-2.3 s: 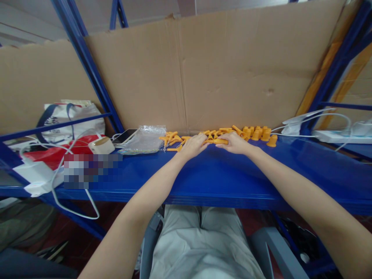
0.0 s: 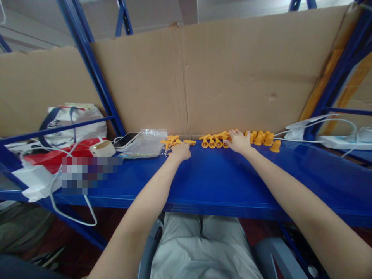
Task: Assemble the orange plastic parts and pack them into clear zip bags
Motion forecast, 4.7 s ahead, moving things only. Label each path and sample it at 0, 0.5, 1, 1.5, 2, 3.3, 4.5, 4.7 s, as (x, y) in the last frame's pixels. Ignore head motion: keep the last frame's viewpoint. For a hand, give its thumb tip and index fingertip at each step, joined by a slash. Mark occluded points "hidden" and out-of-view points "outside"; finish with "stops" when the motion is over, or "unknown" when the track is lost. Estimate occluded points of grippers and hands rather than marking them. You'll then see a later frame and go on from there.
orange T-handle corkscrew: (188, 143) (188, 143) (192, 144) (190, 150) (195, 149) (204, 152) (207, 148) (207, 148)
orange flared plastic sleeve: (276, 146) (272, 142) (265, 145) (257, 148) (250, 151) (224, 148) (221, 149) (221, 149)
left hand: (187, 151)/(188, 149) (185, 153)/(189, 152) (188, 144)/(191, 143) (189, 138)/(192, 131) (196, 151)/(196, 150) (204, 154)/(205, 154) (206, 149)/(207, 150) (206, 150)/(207, 151)
right hand: (226, 138)/(227, 133) (269, 137)/(276, 133) unknown

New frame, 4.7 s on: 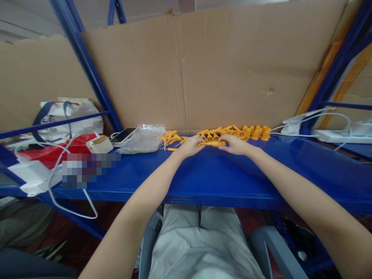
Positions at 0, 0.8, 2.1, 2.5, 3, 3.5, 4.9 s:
right hand: (219, 147)/(215, 143) (218, 145)/(215, 141) (219, 133)/(222, 145) (218, 142)/(218, 139) (218, 135)/(220, 143) (219, 141)/(221, 141) (218, 139)/(219, 140)

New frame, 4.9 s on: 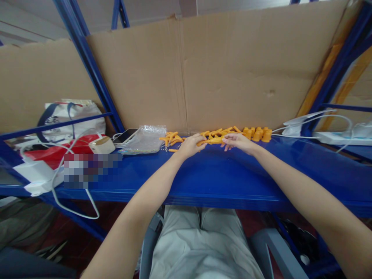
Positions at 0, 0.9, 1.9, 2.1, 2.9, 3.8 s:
orange T-handle corkscrew: (205, 142) (205, 142) (220, 125) (216, 126) (214, 130) (218, 131)
orange flared plastic sleeve: (216, 141) (217, 141) (233, 129) (227, 130) (223, 135) (224, 139)
left hand: (205, 143)/(206, 141) (204, 144)/(206, 141) (184, 149)/(186, 149) (184, 148)/(187, 148) (185, 148)/(188, 148) (181, 127)/(186, 126)
right hand: (219, 140)/(220, 142) (218, 136)/(223, 145) (232, 131)/(232, 126) (225, 132)/(225, 127) (218, 137)/(218, 130) (256, 138)/(257, 131)

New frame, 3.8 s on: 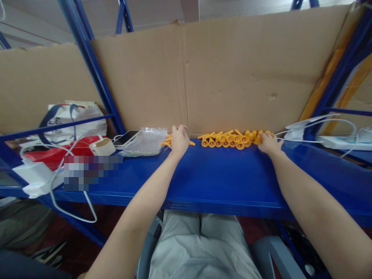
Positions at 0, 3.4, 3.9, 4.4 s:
orange flared plastic sleeve: (259, 139) hidden (258, 145) (259, 147)
left hand: (182, 130)/(187, 129) (191, 153)/(193, 153) (191, 148)/(192, 149) (194, 148)/(195, 152)

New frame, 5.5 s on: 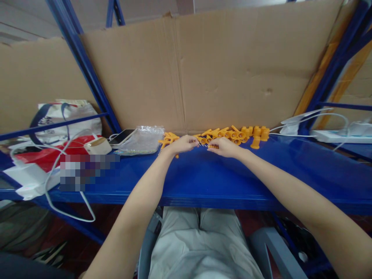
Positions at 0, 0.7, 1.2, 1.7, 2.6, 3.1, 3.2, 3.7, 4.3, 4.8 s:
orange flared plastic sleeve: (256, 143) (256, 143) (256, 143) (256, 143) (256, 143) (256, 143) (256, 143) (256, 143) (254, 142) (250, 147)
orange T-handle corkscrew: (189, 145) (188, 146) (180, 147) (177, 143) (181, 148) (182, 148) (182, 148) (187, 153) (191, 154) (196, 150)
orange T-handle corkscrew: (213, 146) (214, 148) (216, 149) (189, 145) (196, 137) stops
left hand: (199, 144)/(197, 148) (196, 145)/(197, 150) (184, 143)/(185, 147) (179, 137)/(179, 138) (183, 139)/(184, 141) (185, 141)/(187, 143) (186, 141)/(187, 144) (197, 147)/(198, 150) (190, 155)/(185, 156) (189, 153)/(192, 150)
right hand: (207, 148)/(210, 151) (207, 148)/(209, 152) (209, 145)/(211, 148) (188, 147)/(189, 147) (203, 142)/(198, 143) (199, 140)/(197, 140) (199, 141)/(196, 138) (237, 124)/(236, 124) (249, 139)/(255, 136) (241, 148)/(246, 145)

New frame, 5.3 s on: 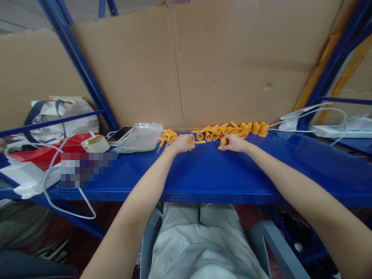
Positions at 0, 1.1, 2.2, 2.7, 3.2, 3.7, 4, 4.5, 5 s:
orange flared plastic sleeve: (224, 143) (217, 141) (216, 140) (216, 139) stops
left hand: (191, 146)/(194, 142) (193, 145)/(196, 139) (197, 143)/(198, 139) (197, 143)/(198, 139) (197, 143)/(198, 138) (197, 142)/(198, 137) (196, 142)/(198, 137) (199, 142)/(197, 138) (201, 140)/(197, 137)
right hand: (220, 147)/(223, 144) (216, 144)/(212, 139) (216, 145)/(211, 134) (217, 131)/(215, 137) (217, 130)/(219, 142) (216, 135)/(217, 141) (217, 131)/(217, 141) (216, 141)/(217, 138) (216, 136)/(218, 140)

